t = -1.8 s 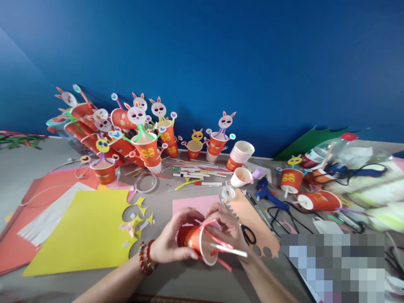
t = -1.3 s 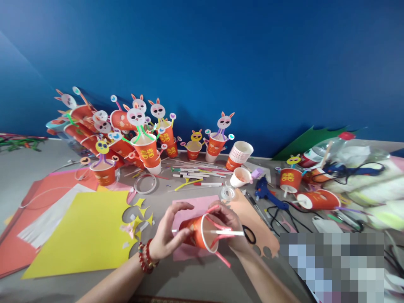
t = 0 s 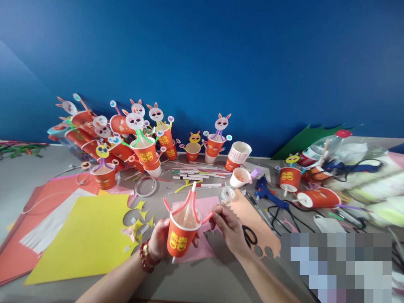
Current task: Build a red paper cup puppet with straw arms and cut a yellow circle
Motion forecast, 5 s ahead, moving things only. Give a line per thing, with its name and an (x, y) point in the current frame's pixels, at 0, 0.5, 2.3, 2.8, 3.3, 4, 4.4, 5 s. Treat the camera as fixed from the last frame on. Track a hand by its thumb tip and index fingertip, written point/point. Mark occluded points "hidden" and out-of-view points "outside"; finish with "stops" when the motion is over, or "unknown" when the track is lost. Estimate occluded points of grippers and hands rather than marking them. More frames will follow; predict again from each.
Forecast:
red paper cup with pink straw arms: (182, 235) (182, 232) (172, 220) (188, 176) (182, 181) (191, 215) (193, 214) (192, 206)
left hand: (171, 219)/(194, 227) (172, 215)/(194, 228) (165, 204)/(184, 208) (176, 171)/(190, 169) (170, 171)/(183, 167) (180, 203)/(195, 196) (181, 204)/(198, 202) (192, 205)/(196, 197)
right hand: (213, 213)/(212, 222) (207, 223)/(207, 223) (213, 210)/(212, 227) (232, 218)/(235, 185) (267, 215)/(230, 206) (203, 221)/(202, 201) (195, 227)/(192, 207) (201, 218)/(201, 202)

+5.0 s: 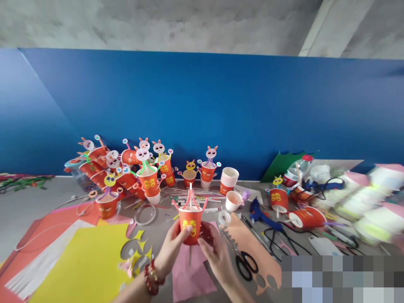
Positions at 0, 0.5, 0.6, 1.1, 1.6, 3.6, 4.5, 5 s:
red paper cup with pink straw arms: (190, 225) (158, 226) (157, 226) (164, 218) (165, 213) stops
yellow paper sheet: (88, 263) (88, 263) (88, 263) (88, 263) (88, 263) (13, 277) (168, 225) (211, 210)
pile of paper scraps: (131, 265) (131, 265) (131, 265) (131, 265) (131, 265) (131, 265) (131, 265) (109, 283)
left hand: (190, 224)/(193, 218) (159, 224)/(159, 222) (159, 225)/(158, 224) (162, 216)/(162, 213) (163, 219)/(159, 205) (109, 217)/(102, 221) (235, 268)/(244, 271) (140, 292)/(143, 256)
right hand: (199, 237)/(198, 223) (201, 235)/(198, 226) (200, 236)/(198, 227) (197, 235)/(195, 231) (197, 236)/(194, 234) (190, 246)/(188, 249) unknown

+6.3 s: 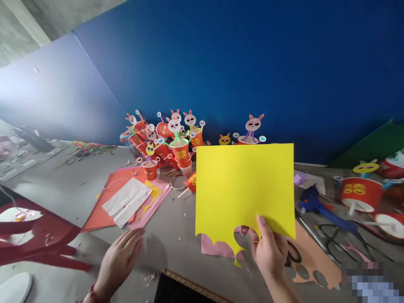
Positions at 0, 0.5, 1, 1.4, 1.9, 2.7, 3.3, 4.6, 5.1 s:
yellow paper sheet: (245, 192) (249, 192) (252, 191) (257, 193) (253, 192) (195, 205) (194, 209) (179, 205) (179, 225)
left hand: (142, 242)/(145, 232) (189, 247)/(191, 217) (130, 267)/(137, 257) (201, 247)/(204, 217) (130, 277)/(138, 268) (187, 207)/(190, 209) (187, 218)/(190, 212) (178, 227)/(181, 224) (186, 249)/(189, 243)
right hand: (258, 214)/(253, 211) (258, 214)/(250, 224) (261, 213)/(250, 217) (264, 210)/(255, 212) (260, 213)/(252, 214) (235, 224)/(227, 222) (273, 228)/(258, 228) unknown

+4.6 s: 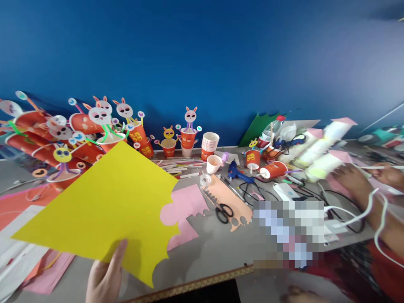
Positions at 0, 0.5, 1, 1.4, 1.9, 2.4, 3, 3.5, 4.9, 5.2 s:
yellow paper sheet: (110, 210) (110, 230) (159, 239) (149, 239) (144, 232) stops
small white cup of paper cutouts: (214, 164) (214, 164) (214, 164) (214, 164) (214, 164) (214, 164) (214, 164) (214, 164) (195, 180) (164, 218)
left hand: (125, 242)/(129, 237) (139, 261)/(143, 253) (127, 273)/(124, 253) (121, 272)/(113, 251) unknown

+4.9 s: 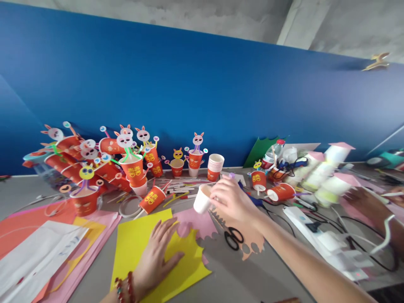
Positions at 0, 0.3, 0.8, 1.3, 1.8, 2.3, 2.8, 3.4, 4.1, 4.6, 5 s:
small white cup of paper cutouts: (203, 199) (173, 237) (174, 241) (176, 242) (175, 242) (174, 234) (178, 240) (179, 241) (179, 241) (173, 235) (173, 232)
small paper circle: hidden hidden hidden hidden (187, 213) (210, 187) (190, 191) hidden hidden hidden hidden
left hand: (179, 250)/(180, 223) (181, 252)/(173, 219) (177, 255)/(172, 226) (176, 254)/(174, 227) (173, 251)/(171, 225) (175, 244)/(170, 221) (177, 255)/(176, 225) (177, 257)/(178, 226) (176, 258)/(178, 226) (175, 248)/(172, 222) (174, 241)/(173, 221)
right hand: (210, 197)/(211, 201) (183, 246)/(177, 246) (189, 225)/(188, 229) (199, 220)/(202, 226) (189, 233)/(190, 215) (209, 198)/(211, 190) (189, 195)/(188, 188) (191, 194)/(187, 185) (195, 192)/(193, 194) (195, 193)/(192, 191) (200, 233)/(195, 234)

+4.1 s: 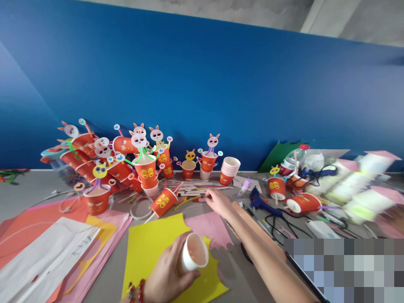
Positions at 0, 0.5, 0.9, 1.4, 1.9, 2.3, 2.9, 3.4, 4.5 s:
small white cup of paper cutouts: (194, 252) (188, 246) (187, 242) (206, 260) (198, 247) stops
left hand: (191, 272)/(193, 235) (190, 261)/(186, 230) (190, 254)/(187, 229) (205, 277)/(203, 244) (203, 260)/(197, 236) (205, 261)/(199, 237) (205, 260)/(202, 241) (203, 263)/(202, 240) (182, 263)/(185, 244)
right hand: (208, 198)/(206, 199) (209, 199)/(205, 196) (216, 246)/(211, 246) (217, 251)/(210, 246) (218, 248)/(211, 239) (219, 249)/(211, 237) (232, 256)/(221, 238) (204, 262)/(197, 233) (201, 258)/(199, 230)

